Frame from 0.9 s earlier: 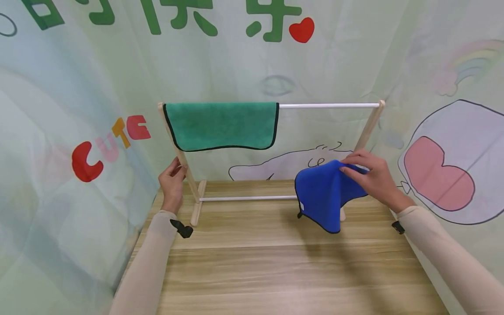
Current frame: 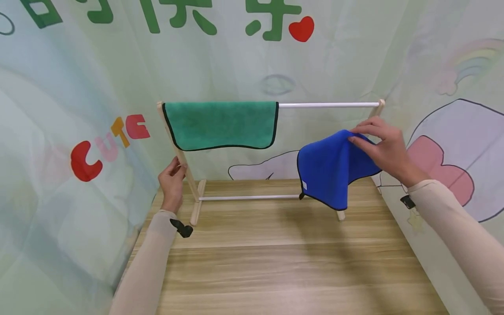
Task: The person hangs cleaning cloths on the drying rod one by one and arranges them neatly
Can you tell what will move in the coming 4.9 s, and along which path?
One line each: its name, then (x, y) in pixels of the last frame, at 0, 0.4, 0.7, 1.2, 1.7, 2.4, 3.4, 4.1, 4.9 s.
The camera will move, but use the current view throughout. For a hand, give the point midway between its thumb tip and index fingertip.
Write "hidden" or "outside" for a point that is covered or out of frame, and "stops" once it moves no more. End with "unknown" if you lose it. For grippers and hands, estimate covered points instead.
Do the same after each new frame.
blue cleaning cloth: (335, 166) (340, 151) (341, 142) (339, 133) (338, 124) (340, 104) (334, 98) (328, 116) (329, 119)
right hand: (341, 137) (347, 119) (346, 108) (341, 98) (338, 86) (339, 56) (331, 52) (323, 86) (329, 92)

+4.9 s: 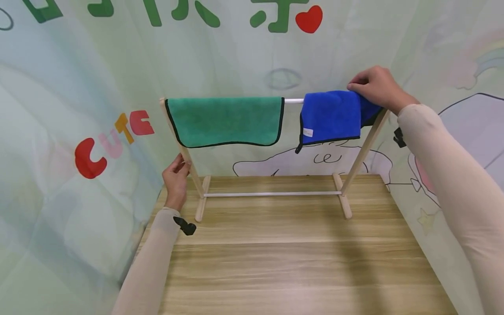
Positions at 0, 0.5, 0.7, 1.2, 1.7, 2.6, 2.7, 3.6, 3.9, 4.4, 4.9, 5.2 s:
left hand: (178, 156) (178, 156) (178, 156) (178, 157) (187, 161) (244, 155) (250, 154) (286, 137) (295, 130) (302, 116) (297, 107) (300, 106)
right hand: (337, 87) (344, 88) (347, 91) (357, 95) (366, 105) (354, 128) (354, 127) (356, 119) (359, 113) (366, 105) stops

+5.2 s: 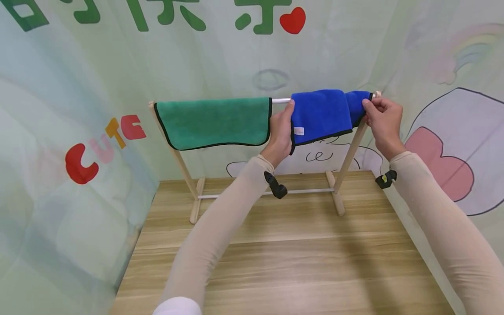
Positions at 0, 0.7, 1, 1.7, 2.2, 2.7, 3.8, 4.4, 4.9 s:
left hand: (287, 106) (281, 106) (275, 95) (263, 91) (264, 100) (261, 98) (259, 107) (256, 117) (238, 132)
right hand: (352, 103) (354, 103) (361, 98) (364, 86) (357, 93) (359, 86) (357, 103) (362, 108) (355, 127)

